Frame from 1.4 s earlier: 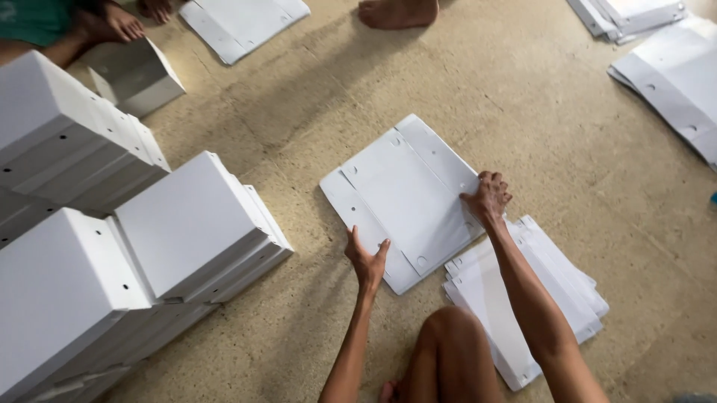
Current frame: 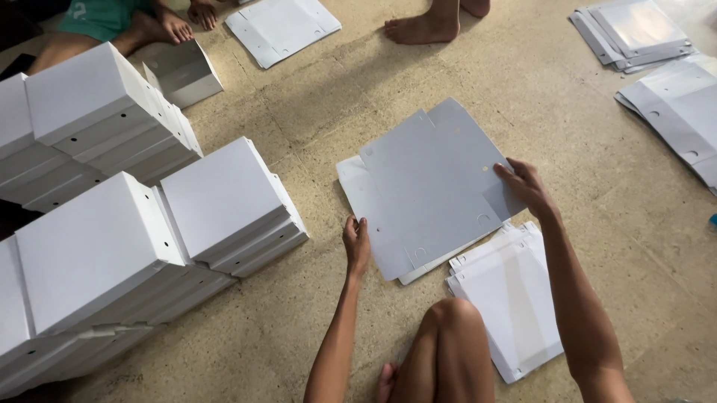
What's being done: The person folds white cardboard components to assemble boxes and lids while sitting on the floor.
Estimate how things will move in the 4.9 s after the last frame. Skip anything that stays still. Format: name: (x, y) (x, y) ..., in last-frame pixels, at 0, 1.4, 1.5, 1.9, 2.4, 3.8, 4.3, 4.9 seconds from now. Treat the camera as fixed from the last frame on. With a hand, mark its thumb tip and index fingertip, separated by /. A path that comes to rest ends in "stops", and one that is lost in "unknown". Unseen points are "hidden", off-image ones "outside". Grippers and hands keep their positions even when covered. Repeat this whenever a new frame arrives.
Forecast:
white and grey cardboard box blank: (431, 188) (318, 315) (302, 337) (284, 358) (279, 353) (283, 350) (276, 363) (279, 355)
left hand: (362, 221)/(364, 224) (251, 322)/(247, 310) (231, 359)/(226, 347) outside/(232, 395) outside (249, 396)/outside outside outside
right hand: (491, 165)/(493, 177) (384, 372)/(362, 362) (357, 394)/(342, 380) (344, 395)/(330, 394) (342, 384)/(333, 381) (338, 364)/(340, 336) (337, 375)/(327, 354) (336, 361)/(337, 342)

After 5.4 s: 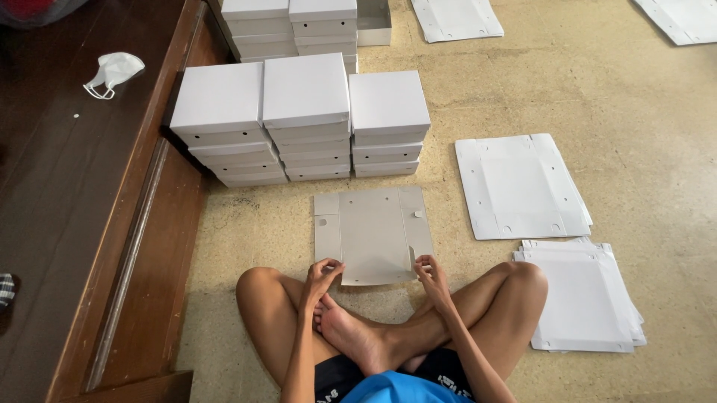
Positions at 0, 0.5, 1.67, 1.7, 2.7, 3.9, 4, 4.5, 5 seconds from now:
left hand: (346, 264)/(343, 269) (344, 264)/(342, 262) (339, 260)/(316, 248) (339, 261)/(317, 248) (339, 258)/(331, 259) (344, 266)/(341, 271) (343, 266)/(343, 272) (343, 261)/(342, 265) (351, 260)/(344, 265)

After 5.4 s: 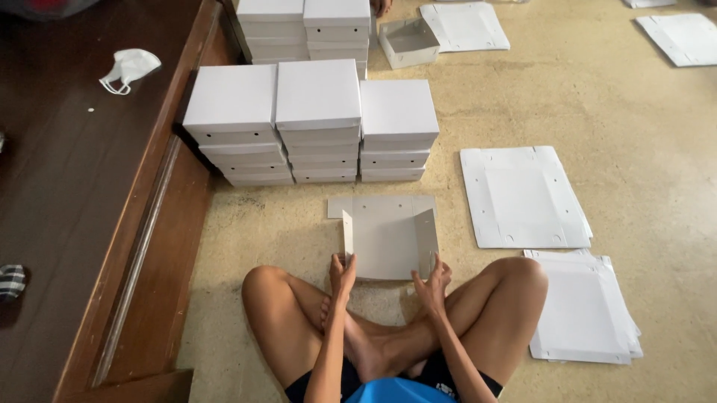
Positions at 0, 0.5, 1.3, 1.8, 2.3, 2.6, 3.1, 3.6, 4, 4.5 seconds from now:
right hand: (414, 272)/(436, 252) (370, 277)/(379, 258) (353, 267)/(357, 263) (360, 268)/(356, 256) (358, 269)/(357, 256) (358, 268)/(358, 256) (358, 268)/(358, 255) (359, 268)/(358, 256) (360, 259)/(356, 259) (362, 258)/(357, 260)

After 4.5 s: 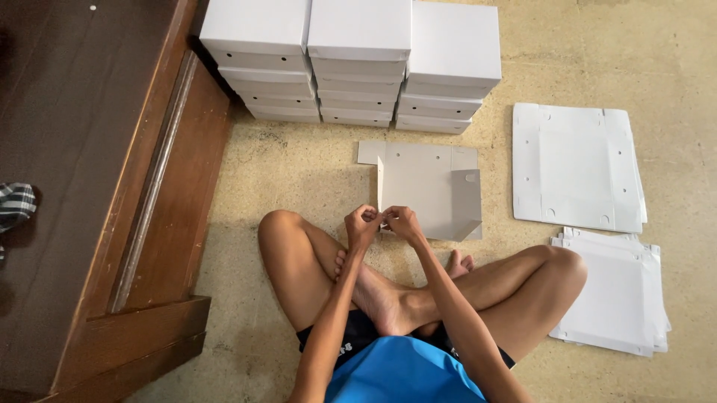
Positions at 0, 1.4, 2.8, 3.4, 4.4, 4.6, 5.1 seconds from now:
white and grey cardboard box blank: (421, 191) (400, 194) (394, 198) (392, 199) (398, 196) (389, 197) (388, 195)
left hand: (381, 214)/(377, 213) (431, 251)/(445, 227) (439, 246)/(437, 233) (437, 248)/(437, 230) (396, 245)/(408, 240) (368, 245)/(376, 240) (384, 233)/(391, 231)
right hand: (386, 216)/(380, 217) (440, 230)/(445, 225) (431, 235)/(438, 227) (434, 232)/(433, 229) (461, 227)/(474, 218) (442, 233)/(464, 217) (443, 236)/(446, 223)

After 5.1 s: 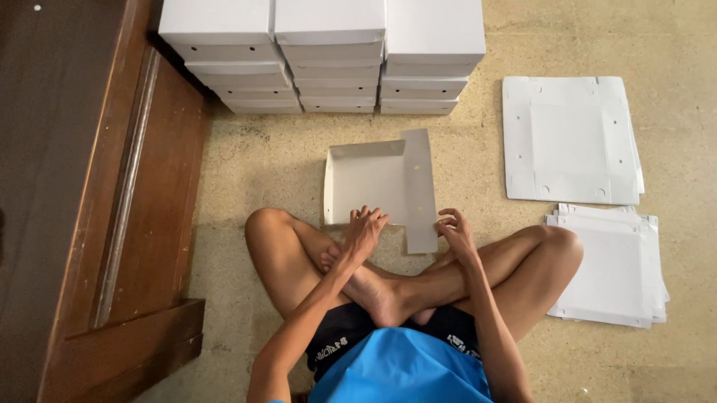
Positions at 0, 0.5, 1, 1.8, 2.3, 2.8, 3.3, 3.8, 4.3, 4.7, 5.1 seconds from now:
white and grey cardboard box blank: (378, 187) (378, 196) (378, 213) (389, 197) (395, 202) (397, 196) (397, 196) (400, 196) (401, 191) stops
left hand: (375, 226)/(383, 224) (406, 244)/(404, 241) (393, 255)/(402, 258) (383, 233)/(386, 222) (377, 245)/(372, 235) (366, 219)/(353, 203) (364, 217)/(353, 210) (364, 217)/(350, 210) (363, 219)/(350, 206) stops
right hand: (436, 225)/(440, 212) (428, 239)/(429, 227) (438, 188)/(449, 177) (445, 215)/(448, 206) (450, 231)/(458, 213) (436, 215)/(445, 218) (422, 216)/(446, 203) (362, 234)/(366, 220) (367, 226)/(370, 212) stops

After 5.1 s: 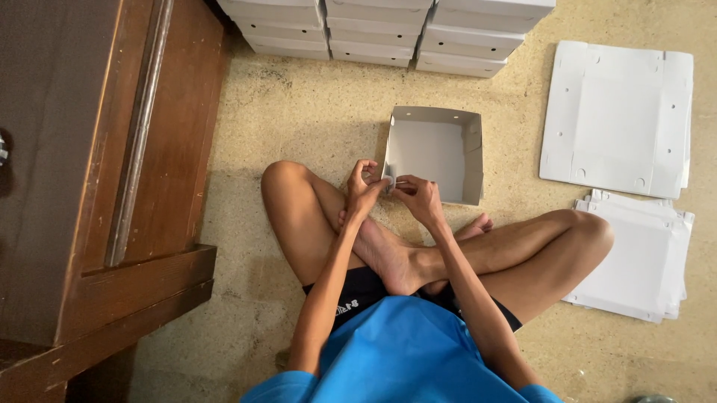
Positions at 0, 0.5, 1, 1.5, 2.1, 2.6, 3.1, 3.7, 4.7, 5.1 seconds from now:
white and grey cardboard box blank: (432, 156) (433, 156) (432, 156) (430, 156) (431, 156) (432, 156) (427, 157) (418, 161) stops
left hand: (390, 181)/(375, 164) (391, 183)/(381, 166) (391, 186)/(383, 169) (392, 181)/(381, 168) (389, 183)/(381, 173) (387, 184)/(381, 174) (382, 185)/(378, 171) (451, 219)/(454, 188) (452, 212)/(448, 188) (454, 213)/(452, 193)
right hand: (389, 191)/(395, 181) (390, 192)/(397, 179) (390, 191)/(396, 179) (393, 195)/(391, 178) (393, 182)/(388, 181) (393, 181)/(389, 181) (392, 180)/(391, 180) (470, 191)/(478, 184) (462, 196)/(461, 191) (450, 198)/(458, 190)

